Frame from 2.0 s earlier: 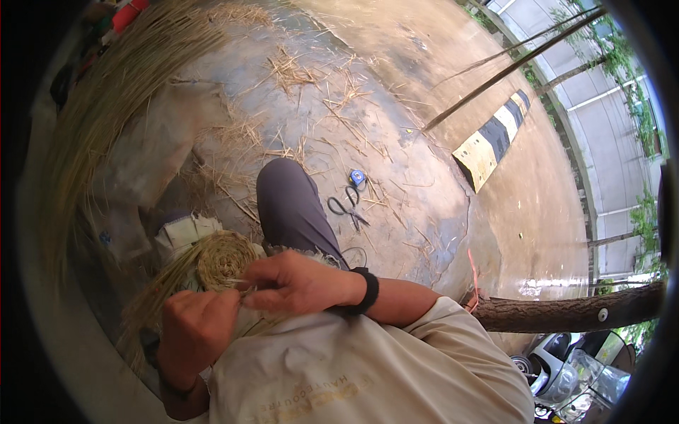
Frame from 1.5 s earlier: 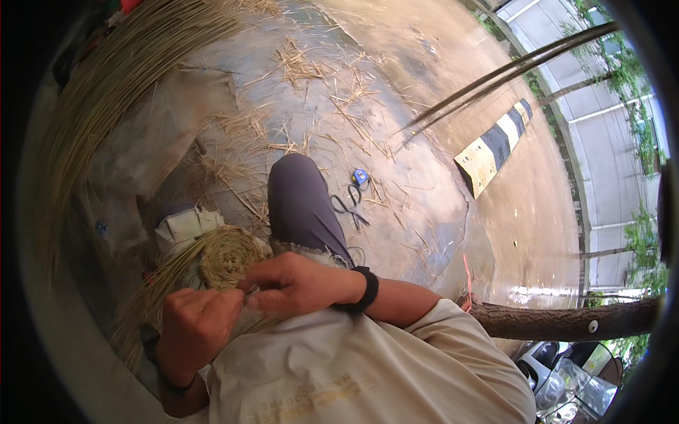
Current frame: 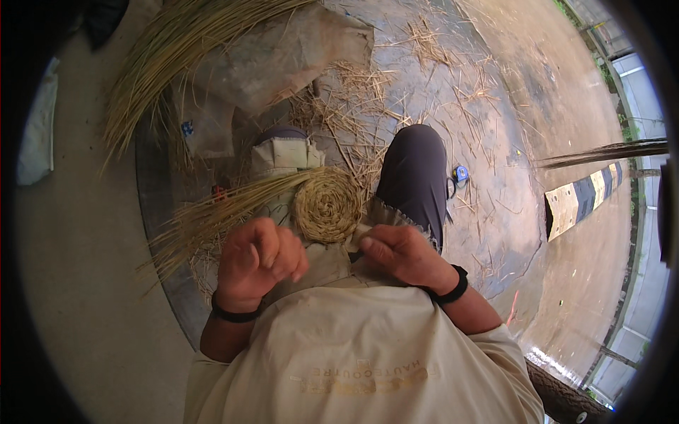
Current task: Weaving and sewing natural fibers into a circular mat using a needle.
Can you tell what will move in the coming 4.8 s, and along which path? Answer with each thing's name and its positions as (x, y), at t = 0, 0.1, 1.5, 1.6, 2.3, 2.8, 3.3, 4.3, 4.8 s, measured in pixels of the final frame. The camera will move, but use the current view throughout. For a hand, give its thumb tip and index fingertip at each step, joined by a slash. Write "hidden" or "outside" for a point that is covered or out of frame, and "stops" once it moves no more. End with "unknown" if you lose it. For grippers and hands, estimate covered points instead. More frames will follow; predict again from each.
long metal needle: (371, 225) (373, 224) (401, 216) (403, 216) (432, 210) (442, 213) (445, 210) (454, 227) (453, 245)
thin sewing thread: hidden hidden (354, 247) (357, 244) (376, 219) (381, 222) (384, 219) (383, 229) (381, 234)
left hand: (251, 251)/(262, 259) (269, 235)/(278, 240) (340, 250)/(329, 199) (341, 248)/(338, 213) (346, 256)/(339, 257) (361, 255)/(351, 261) (364, 249)/(356, 256) (367, 240)/(361, 246) (369, 234)/(371, 236)
right hand: (367, 244)/(364, 246) (383, 225)/(370, 230) (361, 255)/(355, 239) (363, 252)/(359, 241) (441, 205)/(420, 189) (443, 207)/(423, 192) (442, 204)/(424, 188) (428, 227)/(417, 209) (414, 247)/(407, 228)

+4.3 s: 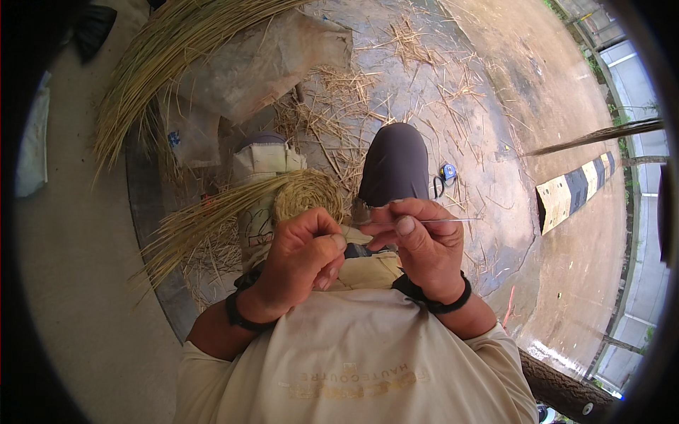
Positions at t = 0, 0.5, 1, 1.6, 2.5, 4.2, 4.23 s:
long metal needle: (429, 220) (429, 239) (438, 250) hidden hidden (402, 153) (394, 146)
thin sewing thread: (355, 227) (354, 232) (346, 227) (384, 181) (283, 207) hidden hidden
left hand: (340, 239)/(334, 245) (342, 233)/(345, 234) (325, 215)/(328, 216) (158, 183)/(161, 184) (74, 190)/(75, 194) (392, 199)/(399, 177) (391, 198)/(397, 177)
right hand: (402, 222)/(388, 204) (388, 243)/(379, 224) (388, 245)/(382, 233) (587, 195)/(585, 179) (573, 210)/(569, 214) (425, 202)/(400, 179) (394, 203)/(372, 185)

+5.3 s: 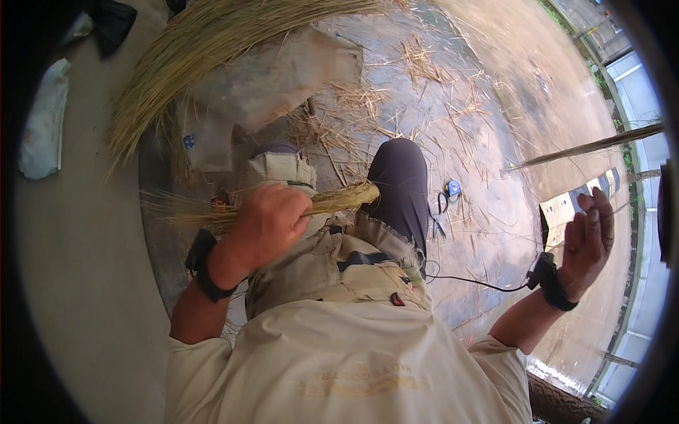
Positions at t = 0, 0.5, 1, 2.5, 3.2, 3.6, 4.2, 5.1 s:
coiled straw mat with loose fiber tail: (337, 198) (340, 223) (350, 218) (343, 217) (343, 217) (346, 217) (340, 222) (336, 231)
long metal needle: (615, 210) (477, 199) (484, 190) (503, 190) (464, 199) (491, 194) (426, 210) (405, 207)
thin sewing thread: (488, 228) (399, 184) (398, 183) (393, 176) (390, 178) (393, 182) (398, 192) (395, 181)
left hand: (303, 219)/(302, 209) (321, 253)/(319, 241) (341, 228)/(334, 224) (366, 168)/(366, 169) (385, 143)/(386, 130) (327, 233)/(324, 214) (321, 253)/(322, 237) (295, 241)/(302, 224)
right hand: (593, 211)/(594, 188) (449, 229)/(444, 217) (458, 217)/(453, 208) (478, 207)/(473, 197) (441, 216)/(436, 209) (470, 210)/(465, 201) (433, 223)/(429, 216) (394, 233)/(388, 219)

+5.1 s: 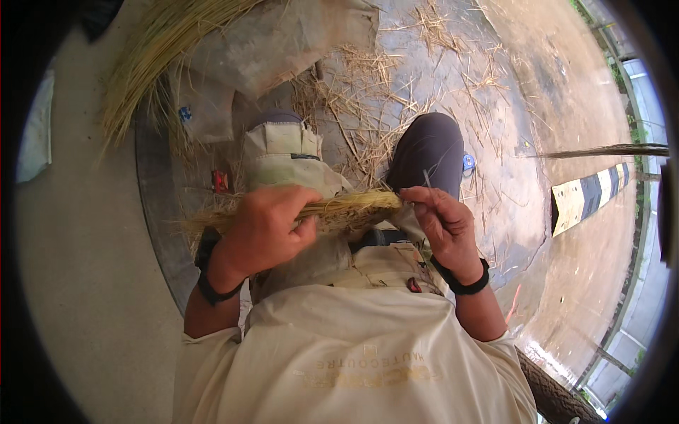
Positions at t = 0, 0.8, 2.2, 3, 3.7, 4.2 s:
coiled straw mat with loose fiber tail: (352, 210) (360, 226) (359, 231) (361, 220) (356, 216) (355, 217)
long metal needle: (429, 184) hidden (403, 237) (416, 233) (392, 240) (378, 230)
thin sewing thread: (419, 154) (423, 155) (421, 159) (430, 167) stops
left hand: (304, 219)/(312, 200) (329, 233)/(339, 218) (333, 238)/(334, 221) (326, 246)/(334, 231) stops
right hand: (416, 213)/(409, 196) (393, 234)/(395, 219) (396, 240)/(394, 223) (426, 246)/(424, 235) (412, 256)/(400, 242) (413, 245)/(401, 230)

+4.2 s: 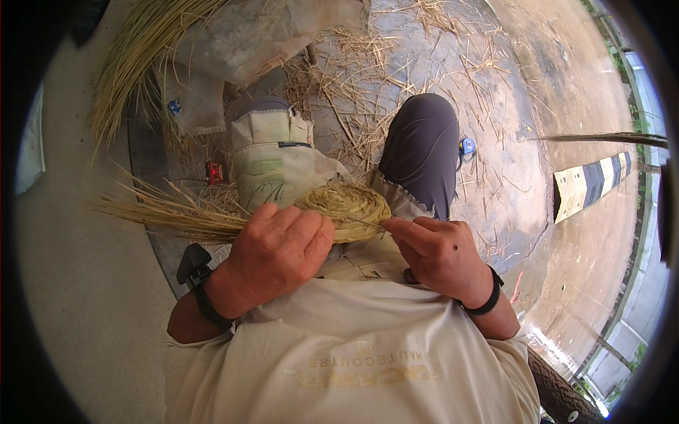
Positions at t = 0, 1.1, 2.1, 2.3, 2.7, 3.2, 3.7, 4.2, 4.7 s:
coiled straw mat with loose fiber tail: (344, 211) (357, 203) (240, 197) stops
long metal needle: (368, 224) (360, 218) (406, 241) (394, 238) (382, 242) (375, 242) (374, 239) (373, 237) (410, 226)
thin sewing thread: (420, 154) (402, 163) (410, 155) (398, 155) (384, 151) (380, 154) (378, 154) (376, 156) (389, 163)
left hand: (308, 240)/(322, 222) (342, 218)/(351, 200) (389, 184)/(405, 188) (384, 179)/(407, 181) (376, 170)/(405, 168) (371, 170)/(400, 180) (368, 171)/(395, 181) (369, 176)/(392, 182) (371, 192)/(378, 190)
right hand: (406, 240)/(393, 224) (385, 233)/(375, 217) (420, 251)/(414, 249) (405, 251)/(400, 248) (396, 252)/(390, 249) (388, 250)/(378, 245) (389, 251)/(380, 243) (387, 247)/(377, 241) (423, 239)/(420, 230)

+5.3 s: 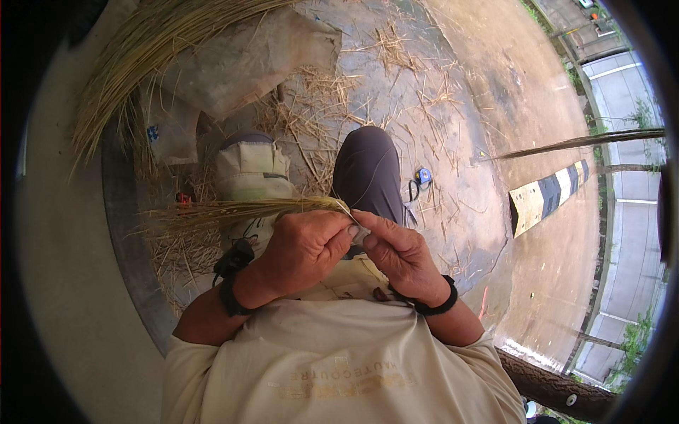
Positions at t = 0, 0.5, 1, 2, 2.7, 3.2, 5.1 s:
coiled straw mat with loose fiber tail: (313, 206) (312, 204) (264, 212) (338, 207) (332, 207) (333, 207) (330, 216)
thin sewing thread: (366, 189) (367, 190) (367, 190) (373, 188) (374, 190) (360, 241) (430, 220)
left hand: (353, 229)/(350, 228) (350, 233)/(353, 228) (349, 227)/(353, 227) (338, 222)/(342, 224) (328, 222)/(336, 220) (340, 247)/(349, 240) (319, 213)/(323, 211)
right hand: (367, 245)/(356, 212) (371, 242)/(356, 212) (371, 246)/(354, 210) (363, 239)/(348, 213) (374, 238)/(363, 218) (386, 239)/(368, 234) (553, 238)/(551, 245)

